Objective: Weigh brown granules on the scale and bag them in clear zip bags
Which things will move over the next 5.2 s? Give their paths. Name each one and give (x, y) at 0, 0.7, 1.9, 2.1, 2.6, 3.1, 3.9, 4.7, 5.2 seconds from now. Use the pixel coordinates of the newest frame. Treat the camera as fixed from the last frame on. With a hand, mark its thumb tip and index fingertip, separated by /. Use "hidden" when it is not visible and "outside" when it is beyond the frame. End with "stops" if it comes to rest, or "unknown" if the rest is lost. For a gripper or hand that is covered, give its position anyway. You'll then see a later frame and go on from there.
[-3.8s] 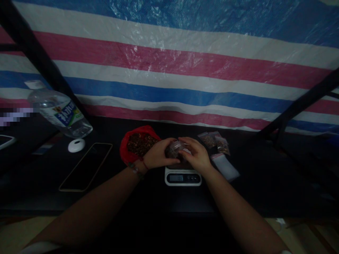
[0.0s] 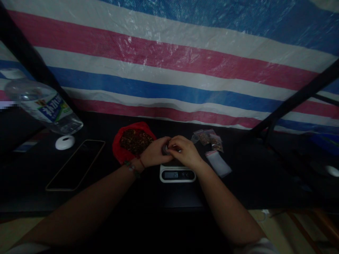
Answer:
clear zip bag: (166, 149) (160, 141) (167, 147) (167, 147) (168, 148) (166, 147) (162, 142) stops
portion of brown granules: (170, 149) (168, 154) (175, 149) (176, 148) (175, 146) (168, 146) (173, 150) (173, 151) (177, 147)
left hand: (174, 155)/(174, 146) (168, 143)/(167, 136) (172, 154)/(173, 142) (172, 154)/(174, 142) (174, 153)/(176, 144) (172, 151)/(174, 141) (170, 147)/(170, 137) stops
right hand: (169, 149)/(168, 149) (168, 156)/(165, 155) (177, 151)/(173, 151) (177, 147)/(174, 148) (171, 148)/(168, 145) (172, 145)/(166, 143) (173, 145)/(172, 143) (172, 153)/(169, 151) (176, 148)/(172, 148)

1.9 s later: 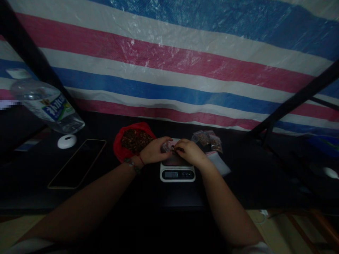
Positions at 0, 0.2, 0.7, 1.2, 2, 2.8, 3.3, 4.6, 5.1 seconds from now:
clear zip bag: (167, 147) (167, 147) (168, 148) (166, 147) (162, 142) (162, 141) (163, 142) stops
portion of brown granules: (175, 149) (176, 148) (175, 146) (169, 146) (173, 150) (173, 151) (177, 147) (181, 150) (164, 145)
left hand: (172, 154)/(173, 142) (172, 154)/(174, 142) (175, 153)/(177, 144) (173, 151)/(174, 142) (171, 147)/(170, 137) (169, 144)/(169, 136) (170, 146)/(170, 137) (171, 146)/(171, 138) (172, 148)/(171, 140)
right hand: (177, 151)/(173, 151) (178, 148)/(174, 148) (172, 148)/(168, 145) (172, 145)/(167, 143) (173, 145)/(172, 143) (172, 153)/(169, 151) (176, 148)/(172, 148) (179, 155)/(176, 150) (176, 152)/(172, 152)

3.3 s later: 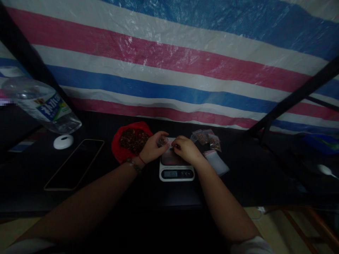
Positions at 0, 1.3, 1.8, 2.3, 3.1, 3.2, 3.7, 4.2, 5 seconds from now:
clear zip bag: (162, 142) (162, 143) (164, 143) (166, 148) (176, 145) (174, 145) (171, 149) stops
portion of brown granules: (176, 147) (180, 150) (163, 144) (168, 146) (175, 148) (173, 147) (171, 153) stops
left hand: (169, 145)/(169, 136) (170, 146)/(170, 137) (171, 148)/(170, 139) (172, 153)/(176, 140) (174, 154)/(175, 141) (175, 154)/(175, 141) (170, 142)/(171, 141) (168, 139)/(167, 140) (169, 139)/(167, 140)
right hand: (175, 148)/(171, 147) (178, 154)/(175, 150) (175, 151)/(171, 151) (170, 148)/(165, 148) (182, 139)/(181, 133) (180, 139)/(179, 137) (177, 142)/(177, 142) stops

